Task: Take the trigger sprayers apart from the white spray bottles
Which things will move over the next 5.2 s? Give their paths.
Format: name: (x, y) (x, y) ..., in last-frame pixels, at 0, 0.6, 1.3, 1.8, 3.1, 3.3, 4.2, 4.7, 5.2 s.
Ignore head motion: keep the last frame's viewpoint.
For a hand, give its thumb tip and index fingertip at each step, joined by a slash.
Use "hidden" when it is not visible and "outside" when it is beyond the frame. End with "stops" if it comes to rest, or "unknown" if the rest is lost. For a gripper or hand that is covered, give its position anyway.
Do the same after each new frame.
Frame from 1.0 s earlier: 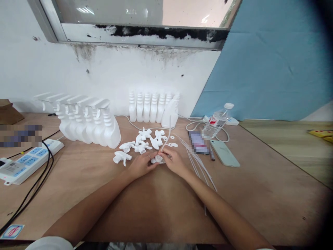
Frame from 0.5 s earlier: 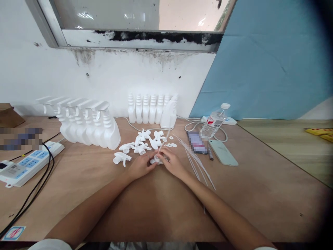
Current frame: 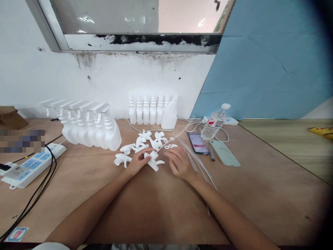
white trigger sprayer with dip tube: (153, 162) (162, 154) (169, 153) outside (180, 112) (172, 118) (160, 126) (159, 127) (158, 128)
white plastic spray bottle: (169, 117) (169, 117) (172, 117) (146, 120) (167, 135) (169, 140) (156, 155) stops
left hand: (152, 156)/(154, 152) (161, 125)/(160, 122) (171, 118)/(169, 112) (148, 123)/(147, 116) (169, 143)/(165, 128) (174, 150)/(167, 133) (157, 124)/(158, 118) (156, 125)/(159, 120) (155, 126)/(158, 121)
right hand: (171, 158)/(164, 154) (170, 156)/(163, 150) (176, 156)/(170, 150) (330, 110)/outside (171, 119)/(170, 120) (167, 123)/(168, 126) (166, 134)/(154, 135) (161, 136)/(153, 135) (157, 138)/(153, 139)

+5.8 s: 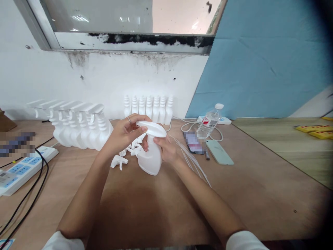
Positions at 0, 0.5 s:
right hand: (153, 138)/(150, 132) (149, 140)/(147, 140)

